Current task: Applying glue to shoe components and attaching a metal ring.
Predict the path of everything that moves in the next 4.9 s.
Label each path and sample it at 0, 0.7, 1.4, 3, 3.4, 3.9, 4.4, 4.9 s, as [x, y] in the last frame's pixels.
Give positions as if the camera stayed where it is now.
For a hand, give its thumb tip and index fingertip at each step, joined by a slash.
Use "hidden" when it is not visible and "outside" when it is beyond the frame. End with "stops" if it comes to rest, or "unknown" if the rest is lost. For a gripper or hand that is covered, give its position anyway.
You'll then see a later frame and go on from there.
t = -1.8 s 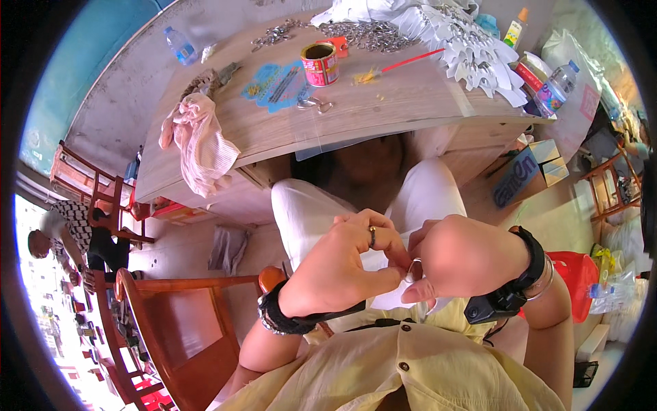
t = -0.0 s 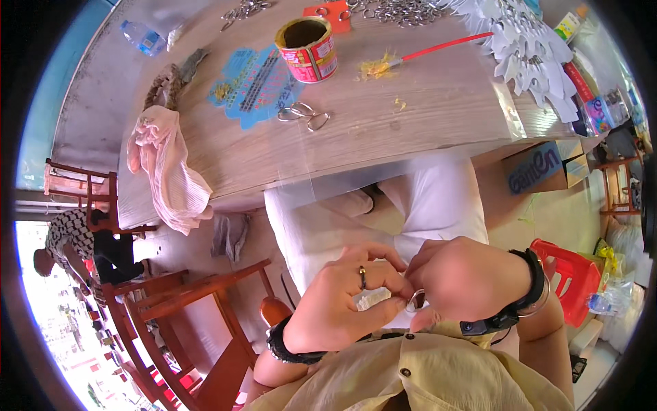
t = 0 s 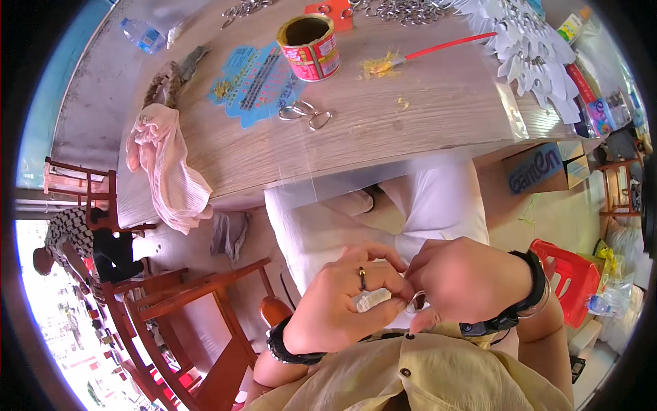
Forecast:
white leather shoe piece: [398, 319] [404, 348] [406, 340] [406, 335] [410, 335] [416, 340] [415, 327] [401, 265]
silver metal ring: [416, 302] [418, 339] [414, 333] [414, 320] [420, 308] [427, 313] [430, 304] [383, 235]
left hand: [396, 310]/[401, 301] [390, 342]/[397, 339] [379, 333]/[394, 327] [384, 324]/[395, 319] [402, 317]/[410, 313] [410, 323]/[420, 320] [405, 313]/[413, 308] [334, 279]/[367, 198]
right hand: [414, 333]/[440, 305] [411, 371]/[431, 342] [415, 375]/[417, 332] [438, 320]/[430, 320] [443, 318]/[441, 311] [446, 317]/[444, 316] [446, 310]/[441, 307] [450, 271]/[431, 246]

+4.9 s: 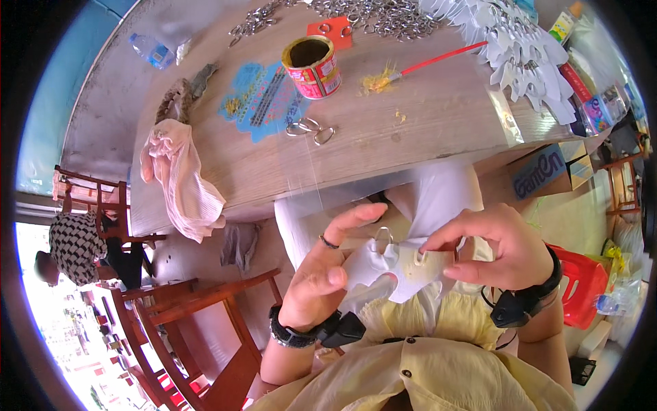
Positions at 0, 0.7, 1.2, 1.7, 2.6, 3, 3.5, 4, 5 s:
white leather shoe piece: [400, 267] [352, 223] [295, 216] [307, 226] [333, 259] [333, 264] [335, 266] [318, 277] [349, 275]
silver metal ring: [383, 239] [329, 195] [258, 193] [291, 199] [334, 229] [330, 232] [330, 235] [310, 262] [359, 269]
silver metal ring: [324, 136] [324, 136] [326, 134] [350, 127] [373, 267] [370, 266] [370, 268] [351, 280] [385, 289]
left hand: [337, 278]/[369, 207] [356, 246]/[352, 200] [280, 232]/[278, 210] [308, 249]/[304, 204] [342, 290]/[338, 269] [339, 293]/[331, 279] [348, 298]/[332, 270] [348, 297]/[329, 262] [374, 296]/[360, 259]
right hand: [447, 272]/[429, 249] [396, 231]/[377, 208] [340, 126]/[333, 121] [354, 133]/[365, 127] [387, 255]/[382, 244] [380, 255]/[375, 243] [378, 255]/[385, 242] [353, 287]/[355, 257] [384, 279]/[353, 260]

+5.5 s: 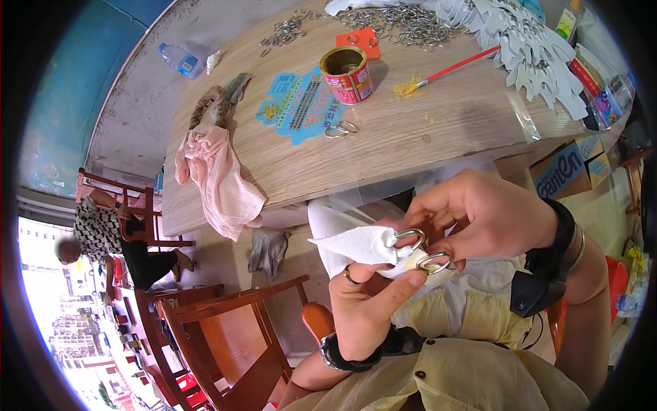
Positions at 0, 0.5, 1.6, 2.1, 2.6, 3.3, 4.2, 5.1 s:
white leather shoe piece: [390, 254] [390, 239] [361, 229] [364, 232] [368, 222] [367, 228] [370, 224] [371, 223]
silver metal ring: [409, 239] [399, 231] [364, 210] [375, 209] [368, 202] [366, 207] [373, 204] [377, 199]
silver metal ring: [434, 263] [426, 254] [396, 224] [399, 224] [401, 217] [398, 219] [400, 219] [404, 217]
left hand: [418, 283]/[403, 242] [409, 261]/[394, 246] [384, 246]/[372, 224] [397, 242]/[374, 217] [400, 232]/[382, 223] [394, 240]/[377, 215] [397, 243]/[386, 225] [391, 244]/[381, 230]
right hand: [422, 263]/[403, 248] [429, 243]/[427, 215] [415, 232]/[414, 223] [411, 231]/[417, 225] [415, 231]/[418, 226] [413, 226]/[417, 217] [419, 227]/[424, 221] [414, 227]/[424, 220]

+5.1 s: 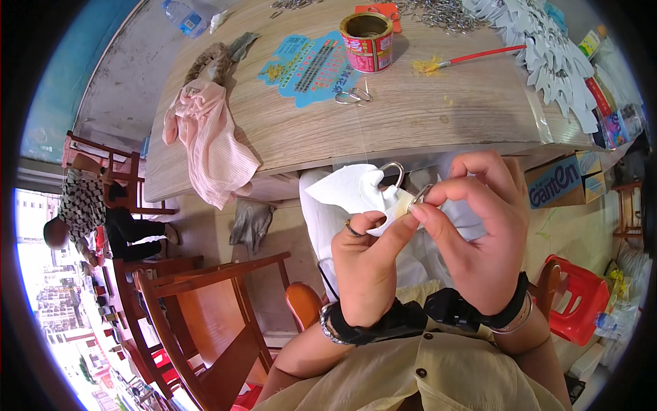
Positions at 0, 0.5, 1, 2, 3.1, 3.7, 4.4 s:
white leather shoe piece: [382, 199] [380, 197] [390, 205] [415, 223] [423, 196] [422, 188] [417, 184]
silver metal ring: [391, 174] [390, 171] [405, 179] [414, 245] hidden hidden hidden
silver metal ring: [420, 197] [421, 200] [432, 207] [422, 194] [412, 210] [410, 208] [410, 200]
left hand: [400, 226]/[392, 209] [404, 219]/[389, 206] [425, 228]/[406, 221] [423, 243]/[406, 207] [400, 228]/[412, 219] [402, 219]/[406, 214] [394, 205]/[405, 225]
right hand: [430, 209]/[443, 203] [432, 218]/[440, 211] [437, 242]/[444, 221] [424, 224]/[430, 209] [440, 225]/[431, 227] [436, 226]/[434, 225] [435, 234]/[420, 225]

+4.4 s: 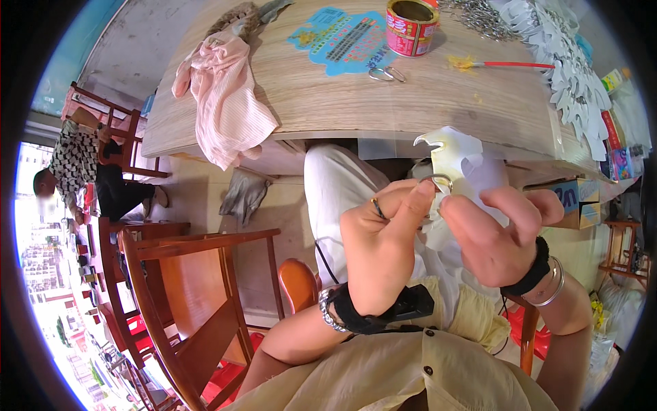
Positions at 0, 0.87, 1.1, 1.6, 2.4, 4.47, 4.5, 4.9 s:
white leather shoe piece: [448, 170] [427, 165] [425, 160] [420, 151] [437, 172] [454, 169] stops
silver metal ring: hidden [401, 207] [397, 199] hidden hidden [407, 234] stops
silver metal ring: [438, 184] [410, 162] [407, 157] [401, 157] [413, 172] [439, 195] stops
left hand: [423, 186]/[429, 210] [390, 172]/[405, 177] [371, 163]/[389, 167] [397, 177]/[405, 178] [405, 194]/[407, 191] [423, 217]/[422, 213] stops
right hand: [457, 223]/[447, 211] [446, 208]/[428, 199] [445, 206]/[428, 194] [437, 206]/[424, 196] [496, 257]/[493, 209] [470, 201]/[468, 191] [471, 202]/[464, 192] [461, 207]/[461, 200]

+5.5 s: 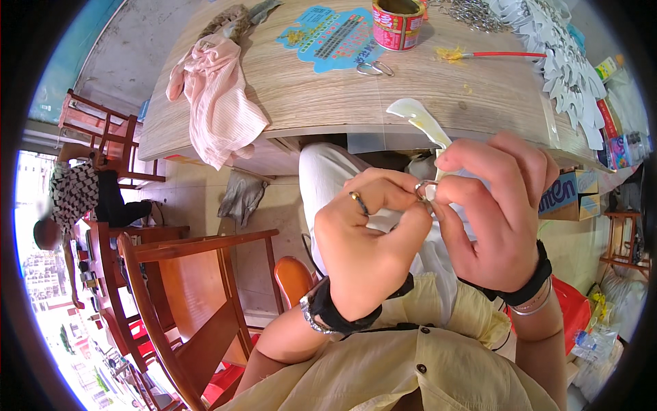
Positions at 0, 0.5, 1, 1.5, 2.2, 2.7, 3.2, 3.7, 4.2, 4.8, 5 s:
white leather shoe piece: [439, 149] [444, 163] [446, 164] [447, 163] [448, 168] [462, 180] [455, 178] [471, 161] [505, 186] [587, 191] [596, 216]
silver metal ring: hidden hidden hidden hidden hidden [392, 253] [393, 256] [398, 249] [456, 190] [581, 157] hidden
silver metal ring: [427, 191] [422, 180] [426, 191] [425, 191] [425, 197] [434, 223] [438, 222] [446, 223] [498, 180] [598, 185] [602, 204]
left hand: [411, 208]/[411, 208] [413, 198]/[413, 208] [413, 209]/[419, 216] [411, 213]/[418, 213] [413, 212]/[414, 216] [406, 237]/[408, 247] [405, 245]/[411, 250] [414, 243]/[420, 244] [473, 200]/[481, 195] [588, 192]/[590, 183] [589, 208]/[591, 199]
right hand: [450, 199]/[454, 195] [460, 185]/[470, 180] [451, 190]/[452, 178] [447, 194]/[451, 175] [446, 197]/[462, 192] [457, 211]/[473, 199] [448, 208]/[468, 195] [464, 213]/[462, 191] [514, 179]/[524, 180] [604, 192]/[604, 190] [604, 210]/[610, 212]

